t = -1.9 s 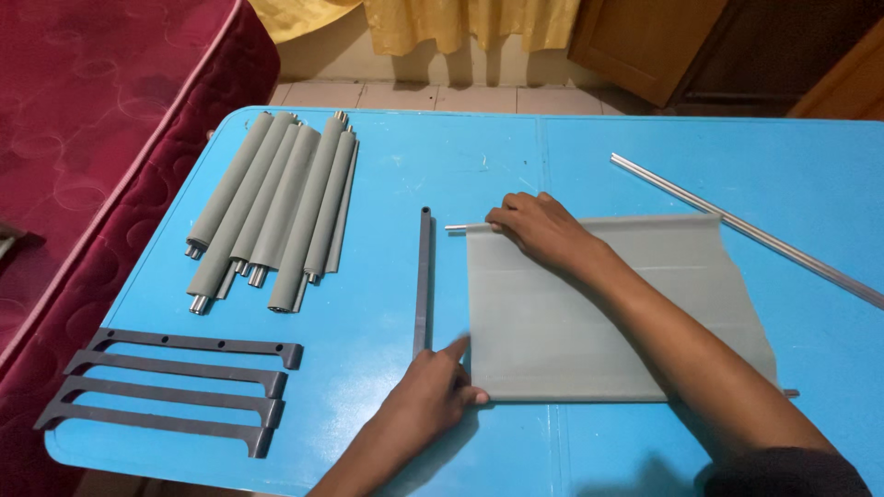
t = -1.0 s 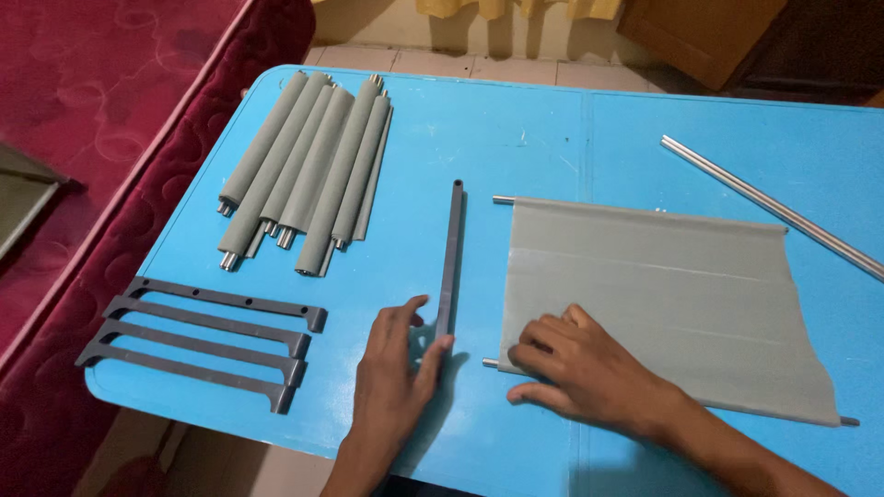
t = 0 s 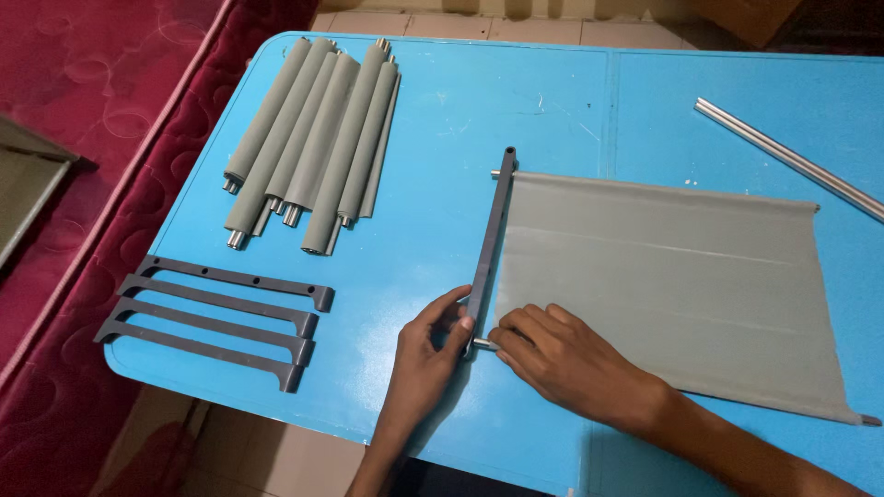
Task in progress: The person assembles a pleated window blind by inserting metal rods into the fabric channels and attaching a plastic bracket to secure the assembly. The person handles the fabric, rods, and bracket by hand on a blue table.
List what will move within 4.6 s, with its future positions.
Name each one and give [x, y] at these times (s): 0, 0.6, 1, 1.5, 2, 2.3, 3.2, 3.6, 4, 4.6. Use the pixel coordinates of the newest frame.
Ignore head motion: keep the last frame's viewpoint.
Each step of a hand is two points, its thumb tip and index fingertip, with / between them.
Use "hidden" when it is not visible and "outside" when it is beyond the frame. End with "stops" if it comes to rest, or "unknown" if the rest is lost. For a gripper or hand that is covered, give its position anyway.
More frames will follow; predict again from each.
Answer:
dark grey plastic bracket: [490, 248] [484, 253] [479, 257] [479, 262] [478, 267] [479, 268] [485, 273] stops
left hand: [475, 319]/[472, 290] [479, 333]/[472, 299] [481, 336]/[470, 303] [481, 217]/[452, 182] [495, 185]/[478, 159] [495, 185]/[480, 160] [497, 191]/[484, 170] stops
right hand: [504, 361]/[501, 343] [503, 362]/[492, 345] [500, 372]/[490, 349] [512, 184]/[514, 166] [520, 179]/[512, 173] [521, 175]/[517, 175] [512, 175]/[507, 174] [512, 178]/[505, 174] [513, 176]/[516, 175] [539, 180]/[542, 182]

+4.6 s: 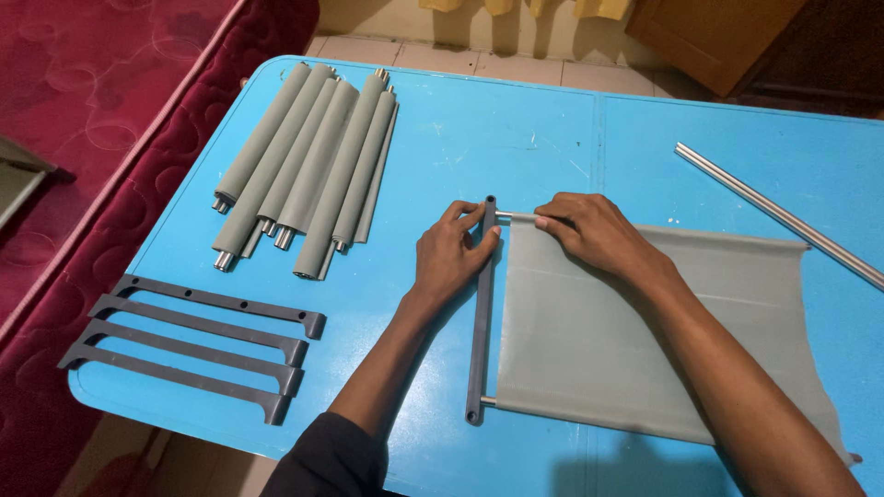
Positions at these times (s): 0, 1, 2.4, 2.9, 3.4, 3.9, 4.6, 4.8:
grey fabric panel with metal rods: [658, 331] [652, 335] [622, 341] [624, 354] [622, 354] [619, 354] [598, 334] [593, 328]
dark grey plastic bracket: [483, 306] [480, 313] [440, 317] [436, 329] [440, 332] [439, 332] [435, 316] [432, 310]
left hand: [497, 232]/[483, 211] [496, 237]/[484, 211] [464, 212]/[475, 198] [461, 193]/[467, 221] [469, 206]/[473, 223] [468, 206]/[470, 225] [463, 198]/[454, 182] [449, 203]/[451, 180]
right hand: [536, 221]/[539, 222] [532, 223]/[536, 227] [755, 246]/[746, 266] [744, 259]/[757, 295] [750, 259]/[757, 292] [737, 259]/[739, 287] [768, 237]/[739, 249] [761, 254]/[745, 245]

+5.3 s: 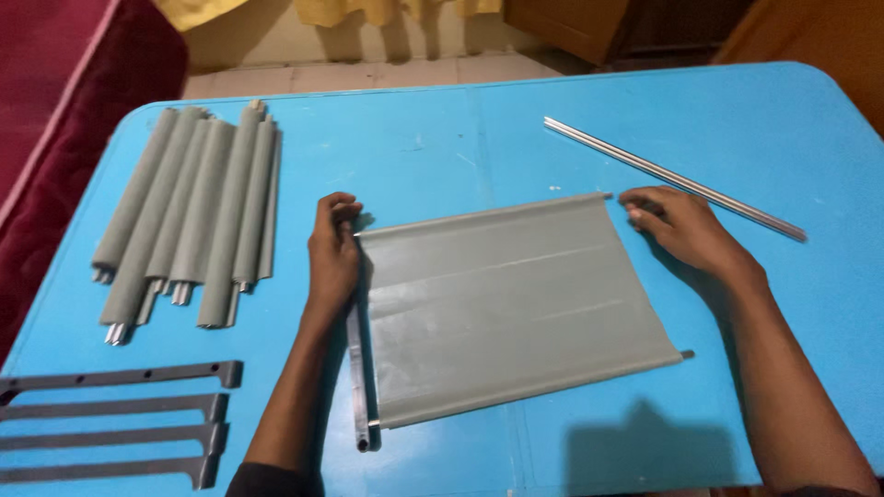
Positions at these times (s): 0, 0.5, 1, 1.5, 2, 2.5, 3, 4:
grey fabric panel with metal rods: [508, 304] [510, 295] [518, 295] [525, 295] [526, 294] [524, 292] [521, 281] [455, 218]
dark grey plastic bracket: [355, 331] [355, 326] [356, 324] [358, 316] [363, 317] [363, 311] [362, 275] [293, 238]
left hand: [343, 222]/[347, 199] [344, 271]/[321, 242] [357, 383]/[356, 387] [350, 364]/[370, 391] [357, 366]/[377, 390] [357, 357]/[374, 384] [361, 345]/[356, 322] [360, 395]/[354, 397]
right hand: [628, 215]/[621, 200] [640, 311]/[642, 285] [488, 437]/[484, 391] [495, 394]/[484, 387] [497, 395]/[490, 391] [493, 393]/[481, 387] [487, 385]/[479, 361] [506, 300]/[501, 293]

